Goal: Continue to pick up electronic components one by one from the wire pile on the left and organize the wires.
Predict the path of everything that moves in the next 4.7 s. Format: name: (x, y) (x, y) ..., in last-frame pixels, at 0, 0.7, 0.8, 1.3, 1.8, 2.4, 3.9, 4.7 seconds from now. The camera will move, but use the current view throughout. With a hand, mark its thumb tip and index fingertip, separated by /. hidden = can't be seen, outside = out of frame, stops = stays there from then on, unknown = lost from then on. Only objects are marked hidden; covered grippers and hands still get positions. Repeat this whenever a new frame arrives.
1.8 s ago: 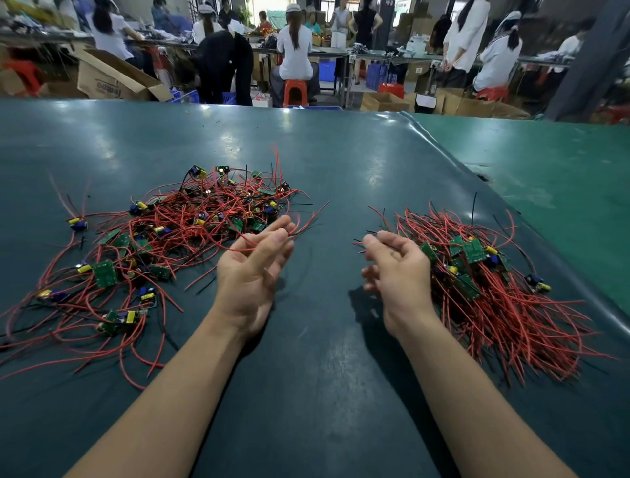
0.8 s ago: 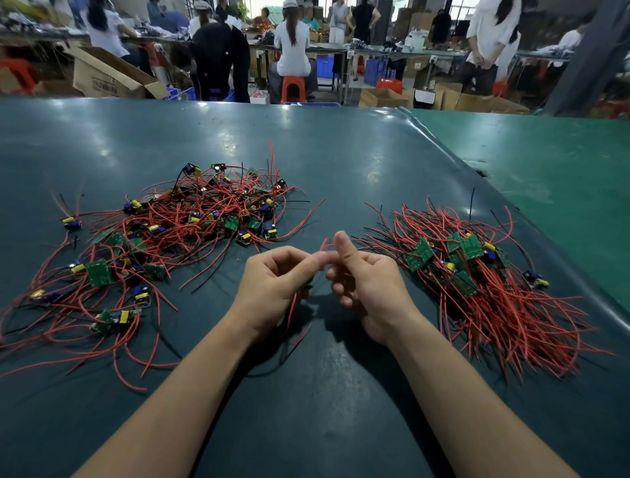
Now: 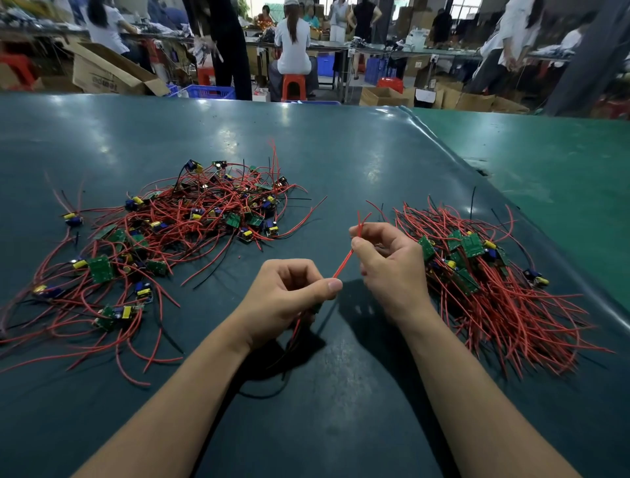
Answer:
small circuit board with red and black wires: (309, 306) (311, 289) (309, 282) (311, 300) (298, 240) (291, 231) (437, 228) (438, 245)
left hand: (345, 285)/(321, 298) (334, 264)/(323, 281) (322, 254)/(323, 270) (340, 276)/(326, 293) (282, 229)/(294, 229) (278, 231)/(280, 227) (292, 227)/(304, 236) (225, 249)/(221, 247)
right hand: (355, 239)/(353, 233) (377, 219)/(378, 219) (353, 222)/(342, 239) (364, 225)/(354, 231) (303, 274)/(299, 259) (383, 211)/(355, 220) (416, 232)/(420, 231) (358, 237)/(354, 242)

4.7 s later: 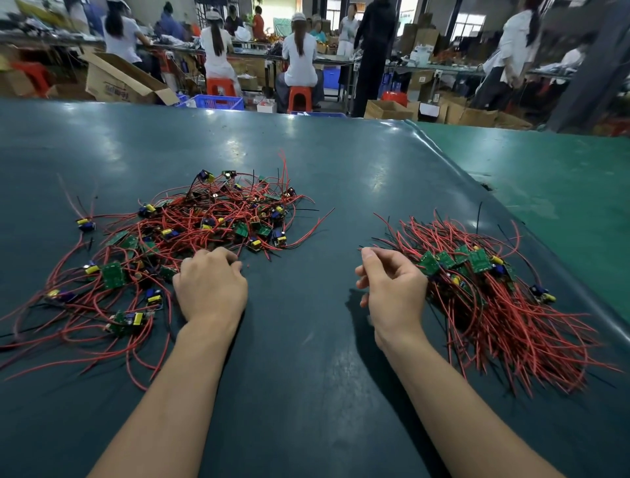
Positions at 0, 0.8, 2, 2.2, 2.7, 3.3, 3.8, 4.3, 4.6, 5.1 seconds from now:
small circuit board with red and black wires: hidden (268, 239) (329, 256) (326, 253) (304, 243) (307, 246) (320, 255) (320, 251) (281, 238) (330, 257)
left hand: (235, 258)/(230, 256) (265, 244)/(265, 248) (324, 257)/(326, 260) (320, 252)/(326, 260) (295, 238)/(301, 247) (304, 245)/(310, 250) (315, 249)/(321, 259) (317, 249)/(321, 262) (274, 231)/(278, 241) (322, 258)/(320, 251)
right hand: (366, 250)/(363, 254) (316, 277)/(320, 253) (346, 243)/(340, 260) (372, 233)/(361, 249) (413, 232)/(393, 251) (385, 236)/(384, 246) (335, 255)/(331, 263) (400, 231)/(404, 240) (435, 229)/(436, 239) (343, 247)/(329, 267)

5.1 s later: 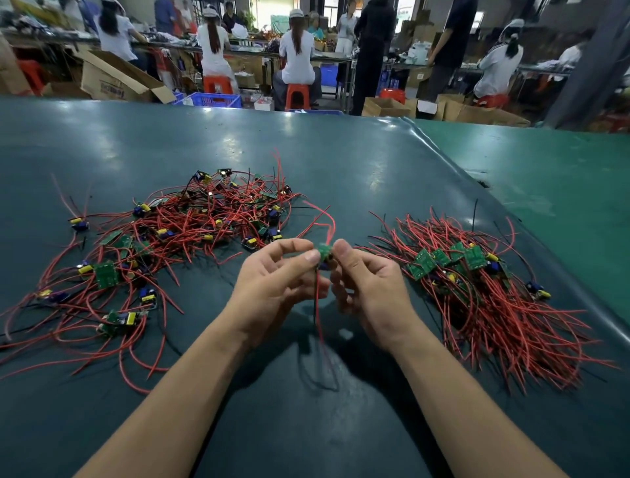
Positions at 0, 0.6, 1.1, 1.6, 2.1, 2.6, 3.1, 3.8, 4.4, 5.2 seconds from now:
small circuit board with red and black wires: (325, 254) (337, 275) (335, 288) (323, 269) (333, 287) (321, 254) (360, 244) (479, 256) stops
small circuit board with red and black wires: (237, 299) (237, 299) (237, 299) (237, 299) (237, 299) hidden hidden hidden (305, 282) (315, 259)
left hand: (316, 256)/(314, 249) (333, 274)/(335, 286) (347, 305)/(326, 306) (333, 281)/(318, 286) (340, 301)/(326, 305) (310, 254)/(328, 253) (297, 263)/(313, 248) (256, 273)/(257, 252) (301, 266)/(297, 248) (303, 254)/(302, 251)
right hand: (337, 245)/(323, 265) (331, 258)/(327, 261) (373, 236)/(379, 242) (331, 251)/(320, 267) (376, 231)/(364, 247) (342, 241)/(329, 281) (354, 239)/(352, 268) (419, 241)/(405, 250) (345, 255)/(337, 273) (335, 256)/(333, 257)

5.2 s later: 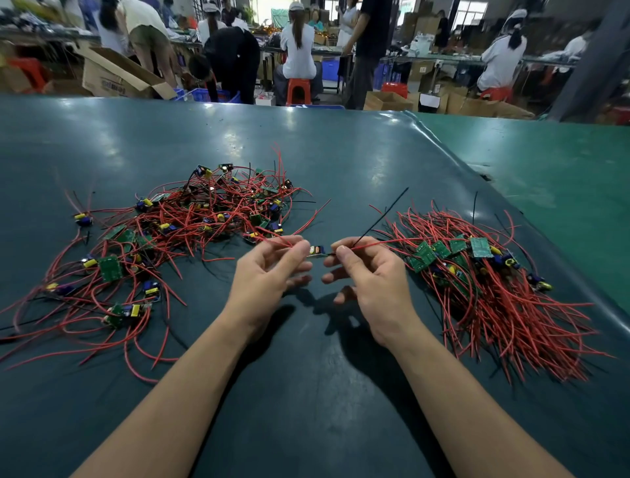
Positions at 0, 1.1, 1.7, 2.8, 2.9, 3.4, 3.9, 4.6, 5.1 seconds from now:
small circuit board with red and black wires: (315, 251) (326, 261) (326, 259) (309, 274) (314, 277) (316, 292) (315, 281) (318, 299) (308, 283)
left hand: (304, 247)/(303, 243) (325, 273)/(313, 261) (324, 270)/(301, 264) (319, 247)/(332, 269) (322, 248)/(333, 272) (333, 281)/(326, 286) (334, 269)/(335, 277) (336, 290)/(328, 300) (308, 248)/(320, 257)
right hand: (336, 249)/(333, 249) (331, 244)/(331, 255) (409, 220)/(408, 240) (329, 251)/(318, 270) (330, 251)/(324, 266) (363, 232)/(349, 240) (399, 216)/(383, 222) (389, 222)/(377, 234) (298, 273)/(301, 287)

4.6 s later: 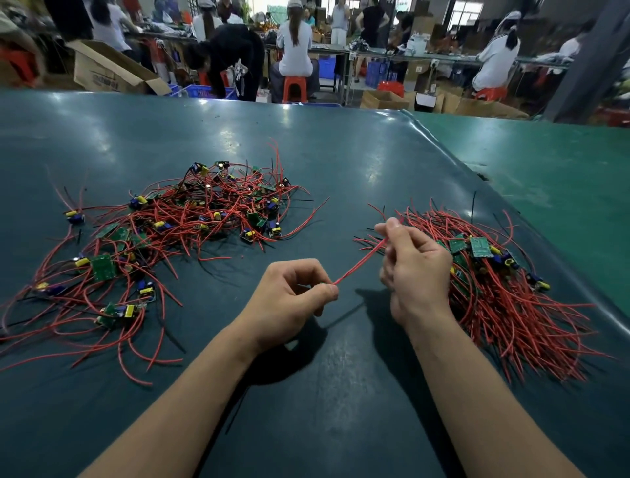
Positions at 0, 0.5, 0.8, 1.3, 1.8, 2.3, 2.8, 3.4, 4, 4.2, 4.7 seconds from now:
small circuit board with red and black wires: (317, 299) (307, 283) (301, 274) (323, 267) (456, 222) (446, 237) stops
left hand: (335, 289)/(328, 300) (307, 247)/(319, 256) (308, 246)/(320, 250) (317, 248)/(322, 251) (260, 234)/(265, 229) (258, 242)/(257, 233) (240, 229)/(236, 246) (246, 212)/(287, 250) (330, 266)/(325, 255) (333, 272)/(324, 258) (326, 265)/(324, 253)
right hand: (389, 220)/(377, 233) (296, 272)/(299, 286) (296, 278)/(287, 283) (307, 281)/(305, 289) (417, 221)/(425, 218) (369, 236)/(365, 225) (348, 249)/(340, 240) (322, 250)/(336, 243) (331, 247)/(334, 244) (330, 248)/(335, 250) (350, 234)/(344, 241)

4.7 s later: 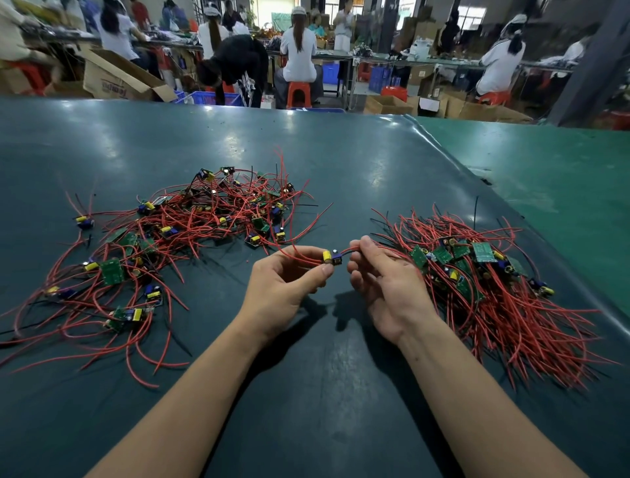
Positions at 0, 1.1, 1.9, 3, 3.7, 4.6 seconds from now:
small circuit board with red and black wires: (332, 257) (333, 272) (324, 266) (320, 260) (285, 260) (316, 292)
left hand: (330, 270)/(328, 258) (344, 284)/(332, 281) (333, 275)/(323, 270) (330, 270)/(319, 266) (287, 233)/(295, 237) (329, 269)/(338, 301)
right hand: (354, 240)/(348, 246) (395, 234)/(391, 244) (415, 222)/(389, 230) (409, 230)/(402, 229) (385, 248)/(377, 235) (324, 262)/(325, 255)

